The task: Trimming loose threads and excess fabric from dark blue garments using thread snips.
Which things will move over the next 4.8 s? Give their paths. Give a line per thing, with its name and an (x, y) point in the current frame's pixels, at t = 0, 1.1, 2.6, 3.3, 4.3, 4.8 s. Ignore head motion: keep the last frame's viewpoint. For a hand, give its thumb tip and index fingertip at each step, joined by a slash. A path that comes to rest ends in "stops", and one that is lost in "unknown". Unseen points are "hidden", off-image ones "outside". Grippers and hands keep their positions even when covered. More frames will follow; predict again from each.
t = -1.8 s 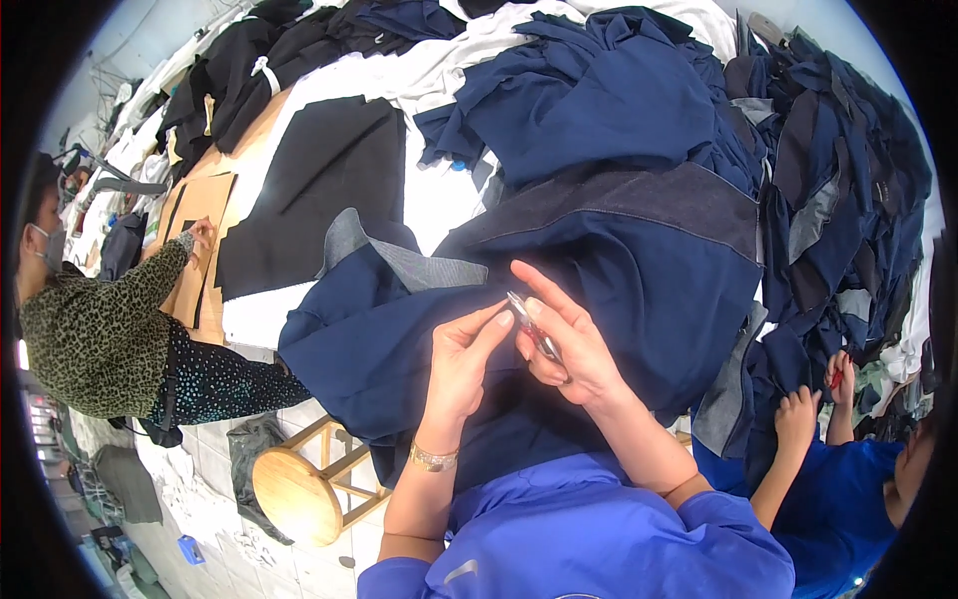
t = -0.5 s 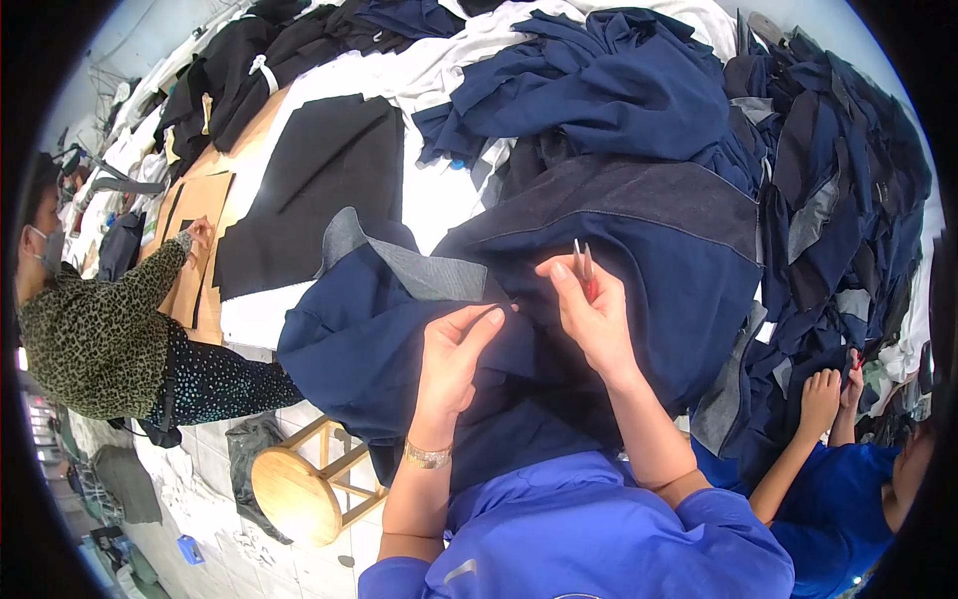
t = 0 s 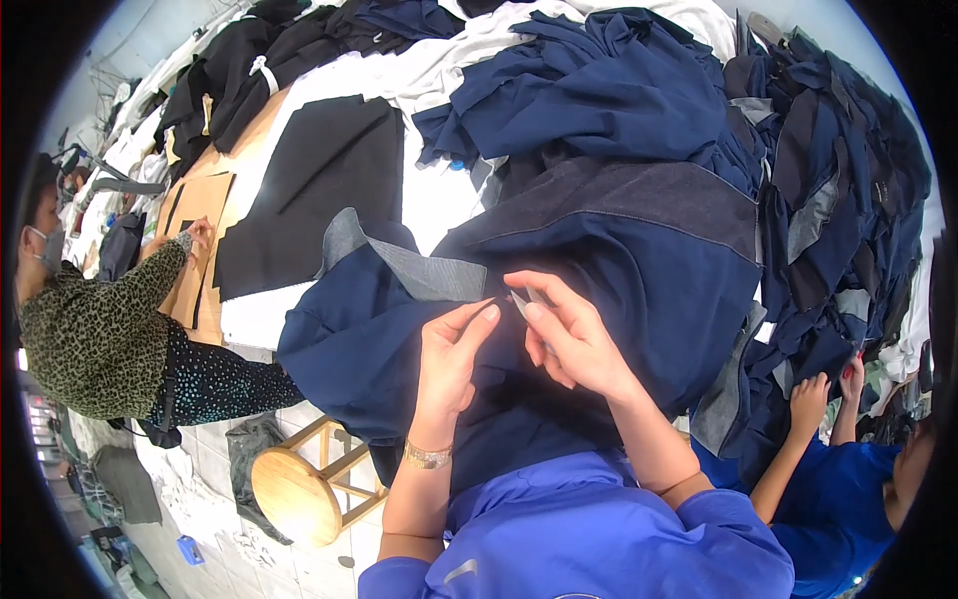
red-handled thread snips: (533, 314) (526, 321) (542, 315) (569, 283) (533, 312) (530, 320)
right hand: (533, 306)/(511, 283) (520, 318)/(506, 280) (524, 309)/(530, 301) (543, 284)/(542, 279) (528, 318)/(509, 280) (521, 328)/(502, 291)

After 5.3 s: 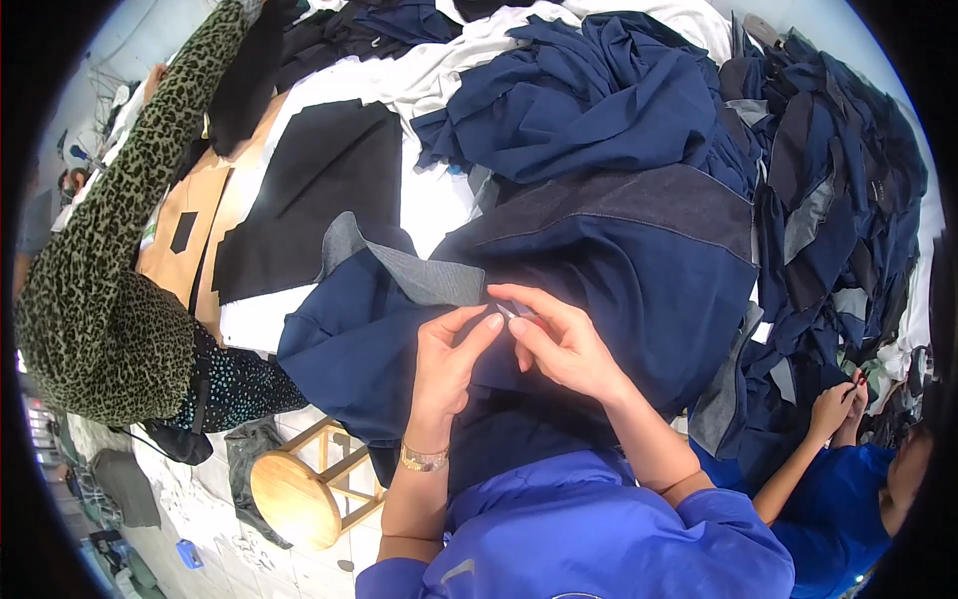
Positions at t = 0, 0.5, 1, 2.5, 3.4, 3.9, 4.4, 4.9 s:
red-handled thread snips: (521, 319) (530, 320) (527, 326) (529, 321) (536, 316) (551, 296) (537, 316) (547, 307)
right hand: (514, 326)/(495, 289) (529, 304)/(506, 277) (527, 312)/(503, 287) (529, 301)/(508, 277) (521, 310)/(528, 300) (526, 309)/(530, 302) (521, 311)/(527, 297) (518, 315)/(517, 294)

